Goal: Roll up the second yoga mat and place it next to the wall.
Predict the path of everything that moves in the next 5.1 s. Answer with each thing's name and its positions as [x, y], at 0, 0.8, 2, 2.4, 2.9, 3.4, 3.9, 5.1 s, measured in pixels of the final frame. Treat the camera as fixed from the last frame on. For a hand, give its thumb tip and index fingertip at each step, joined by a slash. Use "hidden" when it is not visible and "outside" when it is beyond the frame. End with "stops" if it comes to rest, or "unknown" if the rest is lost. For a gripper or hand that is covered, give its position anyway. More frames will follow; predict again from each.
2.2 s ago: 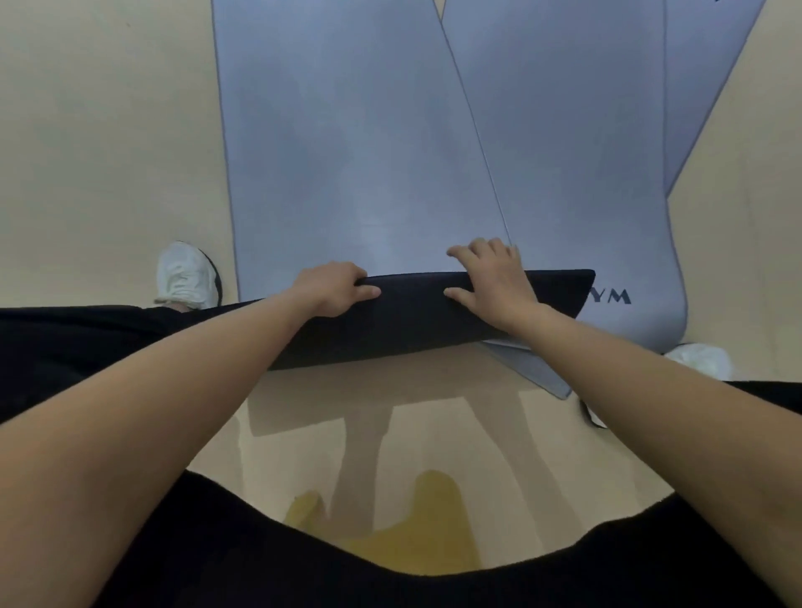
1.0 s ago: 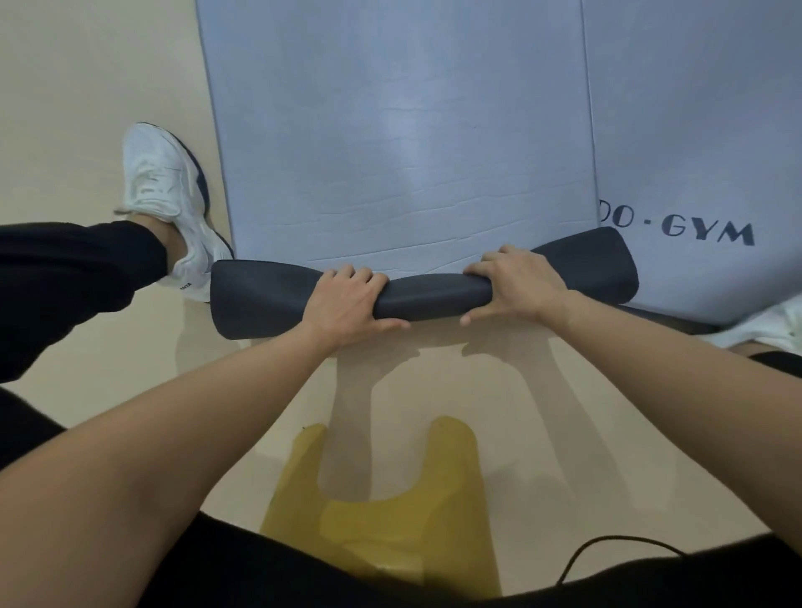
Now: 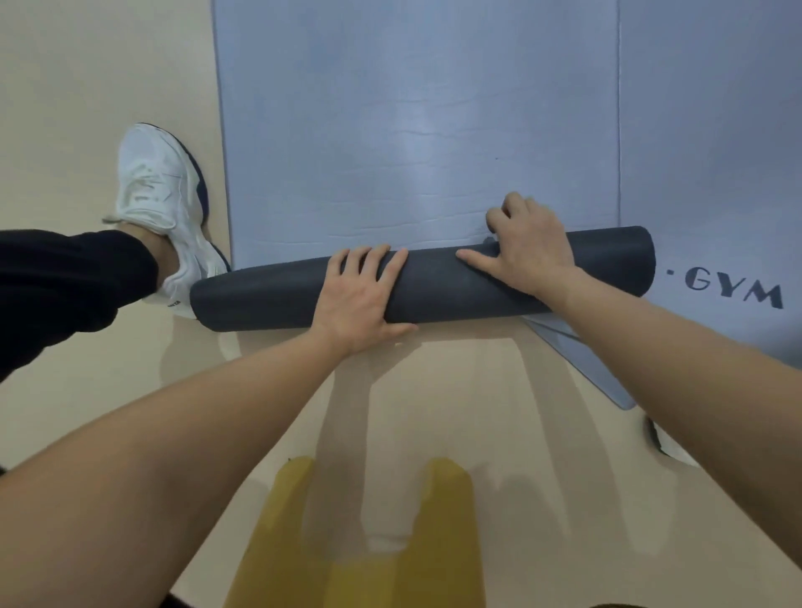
blue-grey yoga mat with black underside: [424, 207] [420, 170] [437, 94] [478, 229] [485, 230] [483, 223] [508, 166] [569, 57]
left hand: [415, 326]/[394, 250] [428, 290]/[416, 212] [426, 234]/[408, 147] [419, 365]/[437, 281] [429, 354]/[430, 278] [447, 317]/[448, 245] [477, 286]/[465, 203] [521, 176]/[529, 87]
right hand: [462, 254]/[503, 236] [469, 242]/[498, 212] [503, 222]/[549, 161] [512, 384]/[551, 339] [507, 364]/[540, 306] [500, 349]/[544, 290] [536, 250]/[560, 213] [555, 197]/[607, 117]

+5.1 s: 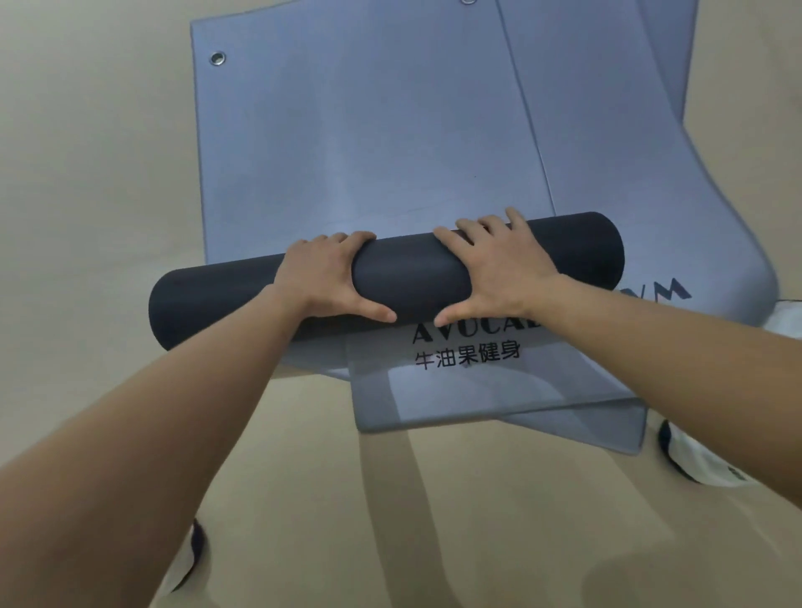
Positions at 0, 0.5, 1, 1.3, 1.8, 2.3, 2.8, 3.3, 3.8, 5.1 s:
blue-grey yoga mat with black underside: [382, 213] [390, 271] [398, 417] [396, 410] [384, 387] [382, 374] [381, 337] [367, 295] [364, 268] [406, 470]
left hand: [397, 314]/[372, 238] [422, 387]/[393, 317] [449, 572]/[411, 477] [434, 543]/[402, 467] [429, 455]/[394, 398] [389, 422]/[372, 387] [399, 389]/[364, 334] [390, 281]/[370, 267] [414, 330]/[379, 234] [463, 512]/[420, 426]
right hand: [433, 319]/[443, 232] [467, 389]/[464, 309] [508, 572]/[490, 479] [490, 517]/[480, 445] [485, 461]/[487, 409] [477, 457]/[469, 368] [461, 360]/[478, 308] [451, 341]/[460, 253] [430, 270]/[445, 215] [501, 512]/[472, 426]

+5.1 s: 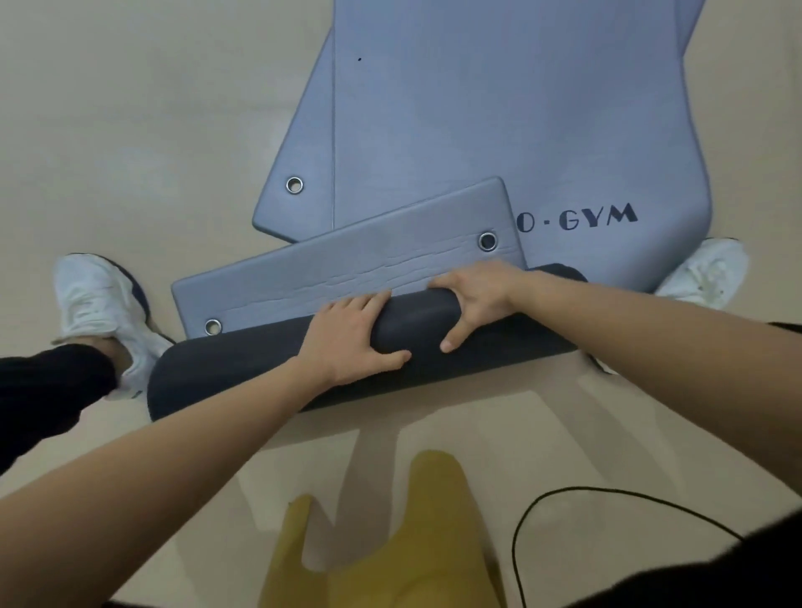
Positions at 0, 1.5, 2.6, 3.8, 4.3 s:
blue-grey yoga mat with black underside: [370, 320] [353, 243] [300, 252] [222, 340] [115, 286]
left hand: [410, 351]/[386, 292] [396, 227]/[375, 189] [411, 255]/[379, 187] [433, 337]/[343, 185] [239, 299]/[208, 200]
right hand: [440, 352]/[430, 299] [473, 209]/[511, 154] [512, 217]/[537, 137] [532, 165]/[425, 212] [333, 321]/[357, 204]

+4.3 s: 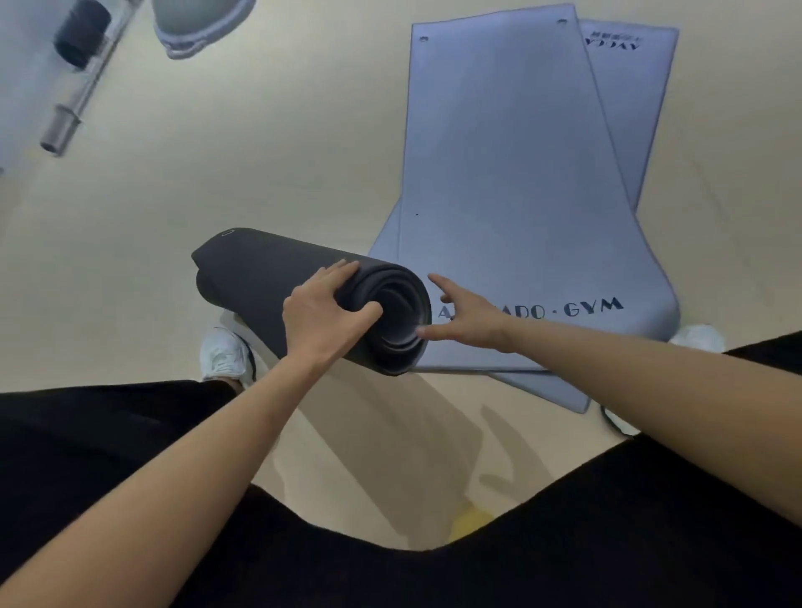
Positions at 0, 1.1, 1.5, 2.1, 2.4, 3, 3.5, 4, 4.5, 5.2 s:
blue-grey yoga mat with black underside: [320, 295] [327, 281] [354, 277] [336, 115] [324, 70] outside hidden hidden hidden outside
left hand: [376, 300]/[362, 262] [384, 315]/[315, 228] [344, 274]/[295, 193] [317, 58]/[320, 66] [313, 46]/[301, 18] outside unknown
right hand: [411, 333]/[425, 276] [407, 264]/[403, 228] [419, 259]/[417, 221] [395, 121]/[403, 79] [384, 113]/[388, 69] outside unknown

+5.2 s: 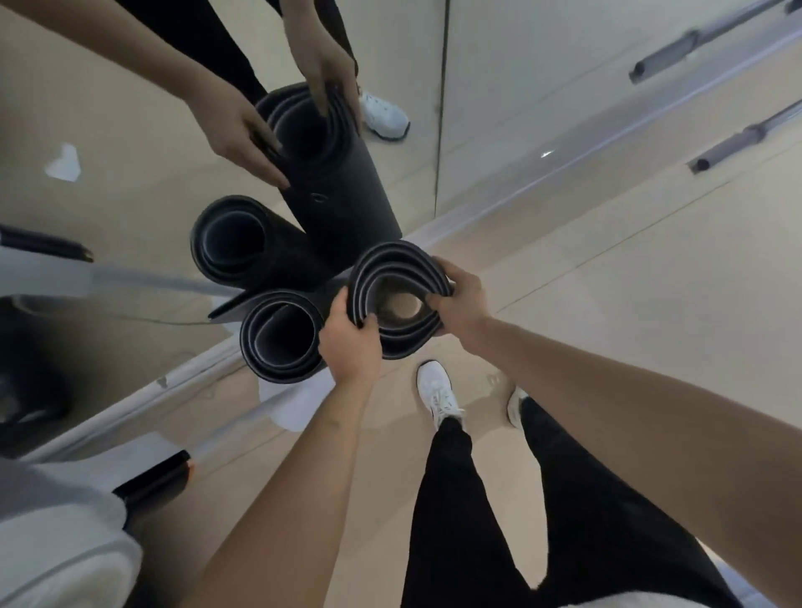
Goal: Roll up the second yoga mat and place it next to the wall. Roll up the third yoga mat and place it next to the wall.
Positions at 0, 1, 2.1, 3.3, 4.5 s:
left hand: [370, 315]/[343, 287] [430, 405]/[429, 386] outside outside outside
right hand: [436, 301]/[425, 262] [531, 402]/[524, 392] outside outside outside

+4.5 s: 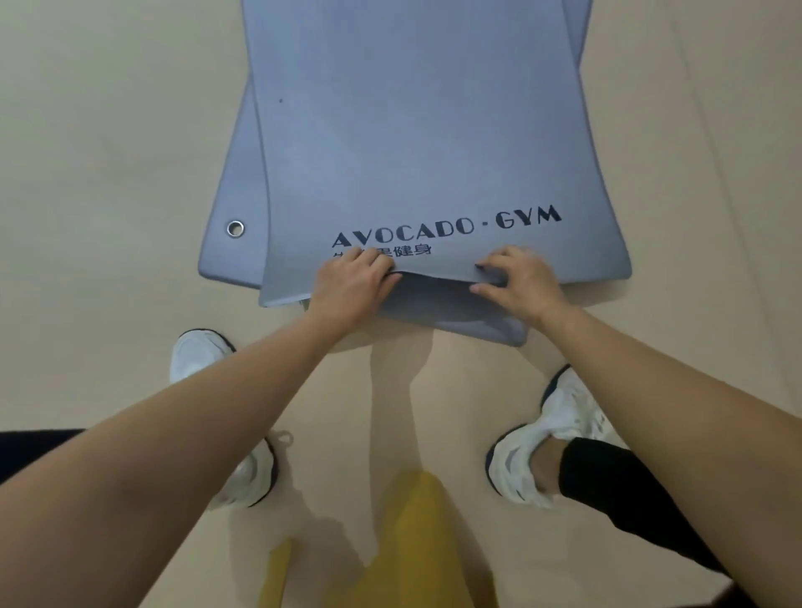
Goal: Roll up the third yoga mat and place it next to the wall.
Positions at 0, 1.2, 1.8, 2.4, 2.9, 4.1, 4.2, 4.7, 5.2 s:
blue-grey yoga mat with Avocado Gym logo: [420, 125] [391, 164] [392, 205] [393, 264] [391, 284] [389, 290] [389, 287] [394, 262] [388, 238]
left hand: [395, 273]/[379, 278] [291, 362]/[286, 290] [339, 408]/[339, 287] [358, 437]/[351, 336] [371, 428]/[338, 401] [375, 410]/[355, 344] [376, 399]/[356, 337] [373, 337]/[354, 313] [380, 336]/[357, 274]
right hand: [471, 287]/[479, 267] [411, 332]/[456, 369] [405, 293]/[423, 283] [422, 435]/[432, 345] [413, 430]/[445, 403] [405, 382]/[415, 328] [404, 377]/[418, 326] [410, 367]/[427, 307] [406, 300]/[419, 266]

